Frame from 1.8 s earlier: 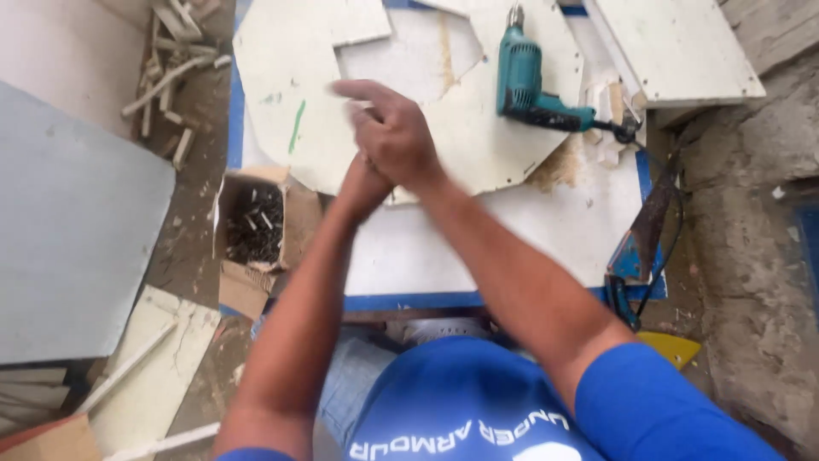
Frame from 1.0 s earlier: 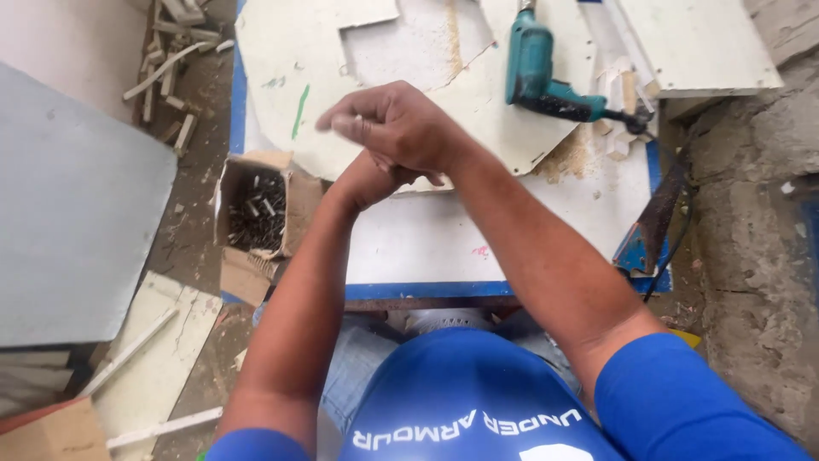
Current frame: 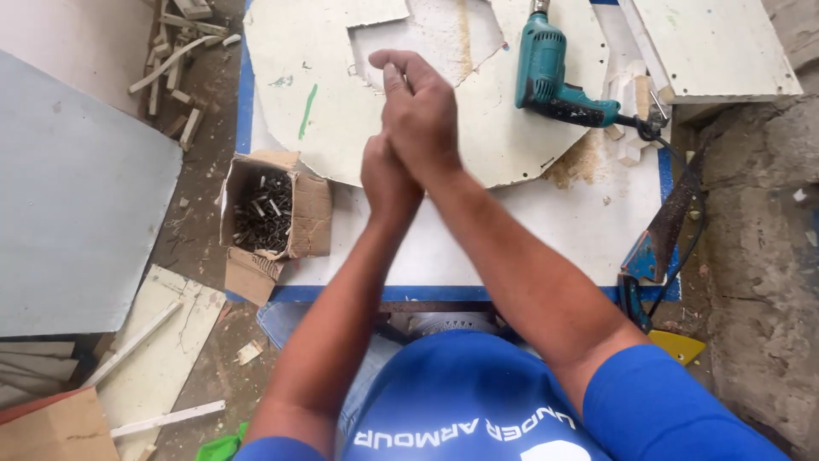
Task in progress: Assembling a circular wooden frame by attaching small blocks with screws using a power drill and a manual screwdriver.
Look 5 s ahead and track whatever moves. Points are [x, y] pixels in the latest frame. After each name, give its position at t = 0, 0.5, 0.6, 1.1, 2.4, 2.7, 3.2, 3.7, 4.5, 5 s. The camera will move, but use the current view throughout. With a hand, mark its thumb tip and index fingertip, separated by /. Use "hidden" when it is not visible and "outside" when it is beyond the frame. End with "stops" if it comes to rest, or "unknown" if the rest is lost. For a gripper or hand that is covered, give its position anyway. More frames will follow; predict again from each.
green-handled screwdriver: hidden hidden hidden hidden hidden hidden hidden [434, 157] [411, 151] hidden
left hand: [426, 156]/[421, 167] [443, 159]/[436, 159] [439, 153]/[432, 152] [408, 152]/[404, 171] [417, 143]/[414, 151] [425, 153]/[422, 161] [425, 149]/[424, 160] [451, 158]/[440, 161] [415, 132]/[425, 133] [392, 135]/[393, 148]
right hand: [378, 81]/[359, 73] [384, 74]/[365, 71] [374, 101]/[352, 91] [377, 124]/[348, 115] [400, 97]/[377, 87] [405, 86]/[385, 82] [418, 76]/[397, 67] [408, 89]/[378, 72] [355, 128]/[321, 91] [363, 115]/[338, 102]

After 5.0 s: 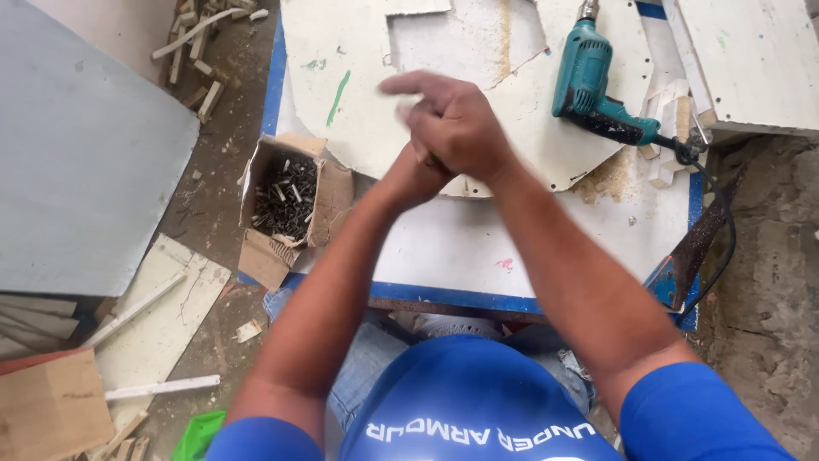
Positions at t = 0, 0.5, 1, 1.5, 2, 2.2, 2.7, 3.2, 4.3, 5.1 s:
left hand: [428, 134]/[427, 147] [448, 146]/[445, 159] [443, 140]/[439, 153] [443, 158]/[437, 171] [444, 159]/[437, 173] [444, 152]/[436, 165] [454, 161]/[445, 172] [464, 156]/[457, 164] [468, 160]/[450, 176] [468, 156]/[447, 172]
right hand: [409, 113]/[385, 97] [427, 85]/[411, 76] [430, 88]/[412, 64] [402, 164]/[366, 146] [412, 135]/[382, 129] [419, 133]/[377, 113] [412, 133]/[379, 128] [493, 86]/[472, 77] [416, 153]/[386, 130] [422, 158]/[376, 137]

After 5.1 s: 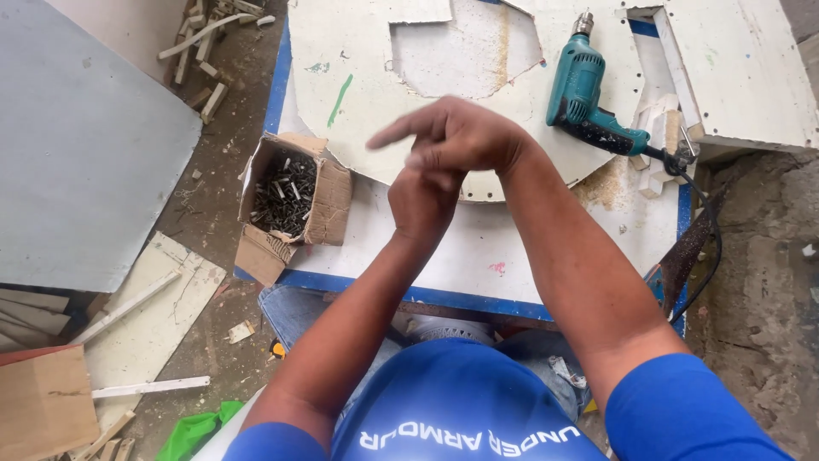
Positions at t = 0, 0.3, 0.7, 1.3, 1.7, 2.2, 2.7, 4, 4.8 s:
left hand: [462, 159]/[442, 175] [448, 154]/[443, 171] [437, 154]/[433, 163] [446, 162]/[442, 168] [457, 158]/[448, 175] [436, 153]/[425, 166] [470, 183]/[463, 193] [448, 173]/[435, 191] [439, 158]/[436, 174]
right hand: [417, 157]/[373, 137] [440, 87]/[419, 77] [387, 136]/[360, 102] [436, 86]/[420, 75] [413, 124]/[389, 98] [404, 122]/[383, 105] [411, 108]/[390, 100] [421, 126]/[401, 123] [422, 114]/[405, 95]

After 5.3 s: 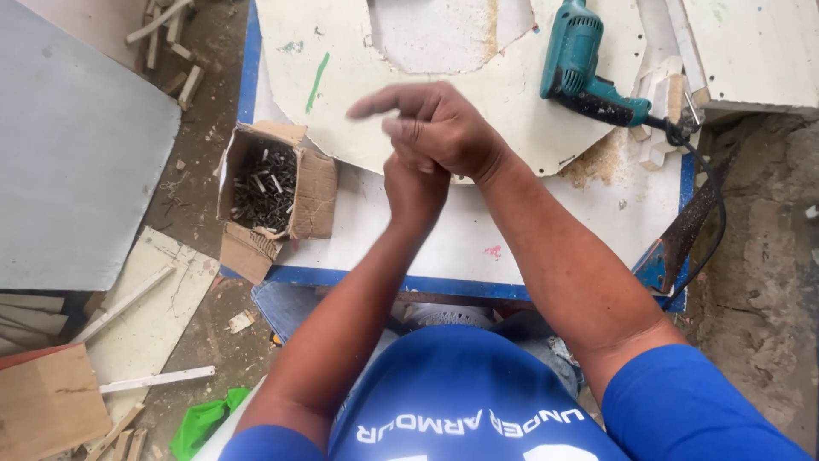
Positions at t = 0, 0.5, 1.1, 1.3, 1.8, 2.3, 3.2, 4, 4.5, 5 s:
teal power drill: [576, 69] [576, 69] [576, 69] [576, 69] [576, 69] [576, 69] [582, 66] [626, 246] [610, 240] [617, 238]
green-handled screwdriver: hidden [428, 177] [441, 169] [446, 167] [576, 294] [557, 306] [565, 307] stops
left hand: [433, 145]/[429, 156] [448, 144]/[442, 126] [450, 157]/[445, 166] [468, 157]/[453, 167] [412, 204]/[416, 171] [450, 231]/[454, 214] [435, 230]/[421, 207] stops
right hand: [386, 120]/[357, 109] [410, 136]/[376, 42] [461, 86]/[439, 73] [478, 83]/[457, 79] [583, 268]/[589, 234] [542, 282]/[540, 258] [607, 125]/[607, 74] [620, 298]/[644, 253] [604, 298]/[620, 253] [652, 141]/[683, 128]

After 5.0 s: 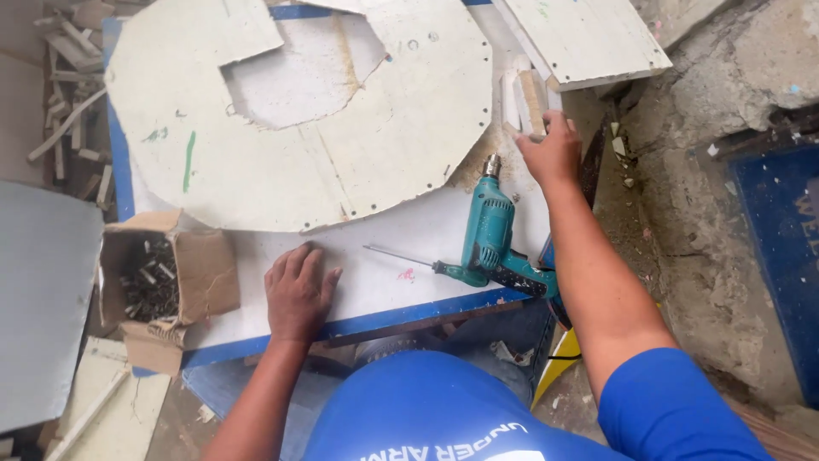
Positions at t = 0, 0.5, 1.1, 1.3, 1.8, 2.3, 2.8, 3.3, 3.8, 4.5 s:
white circular wooden frame: [310, 154] [310, 154] [310, 154] [310, 154] [318, 111] [315, 99] [321, 111] [320, 116] [326, 135] [328, 131]
small wooden block: [531, 102] [358, 260] [260, 260] [249, 240] [202, 215] [201, 192] [237, 203] [247, 203] [266, 232] [283, 231]
left hand: [338, 271]/[320, 254] [373, 272]/[363, 252] [274, 244]/[273, 246] [265, 225]/[262, 228] [167, 194]/[177, 204] [158, 198]/[172, 186] [202, 204]/[216, 185] [237, 200]/[238, 183] [259, 223]/[261, 201] [283, 224]/[286, 206]
right hand: [523, 137]/[544, 120] [390, 284]/[383, 262] [396, 232]/[407, 218] [428, 210]/[431, 205] [412, 144]/[405, 149] [417, 132]/[409, 137] [420, 145]/[413, 148] [423, 154]/[415, 158] [342, 206]/[332, 208] [347, 224]/[345, 212]

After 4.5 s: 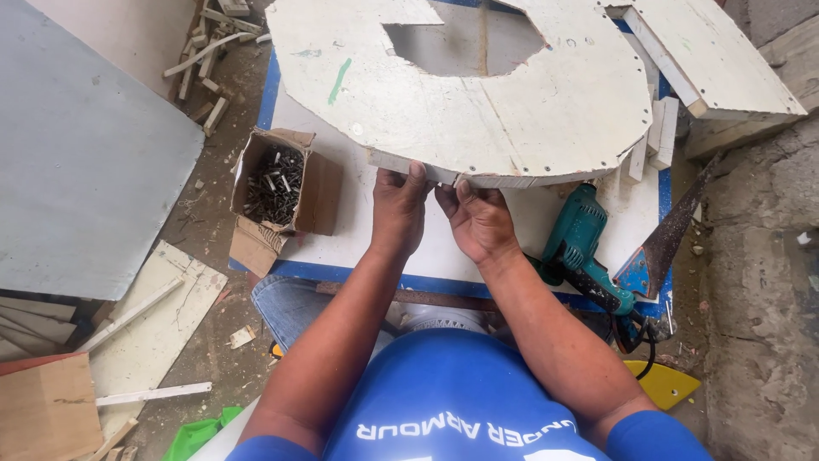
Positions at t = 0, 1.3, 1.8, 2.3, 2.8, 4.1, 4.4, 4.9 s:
white circular wooden frame: [461, 100] [462, 110] [461, 109] [459, 121] stops
small wooden block: [412, 168] [413, 179] [410, 176] [400, 190] [401, 198] [399, 198] [398, 200] [396, 192]
left hand: [420, 159]/[418, 149] [421, 173]/[417, 164] [424, 171]/[415, 165] [412, 167]/[409, 183] [409, 180]/[400, 189] [370, 189]/[365, 170] [365, 189]/[366, 178] [382, 167]/[363, 174]
right hand: [461, 182]/[463, 171] [460, 186]/[464, 170] [456, 184]/[455, 185] [442, 198]/[440, 205] [446, 192]/[434, 205] [434, 192]/[434, 199] [431, 194]/[432, 201] [429, 191]/[426, 197]

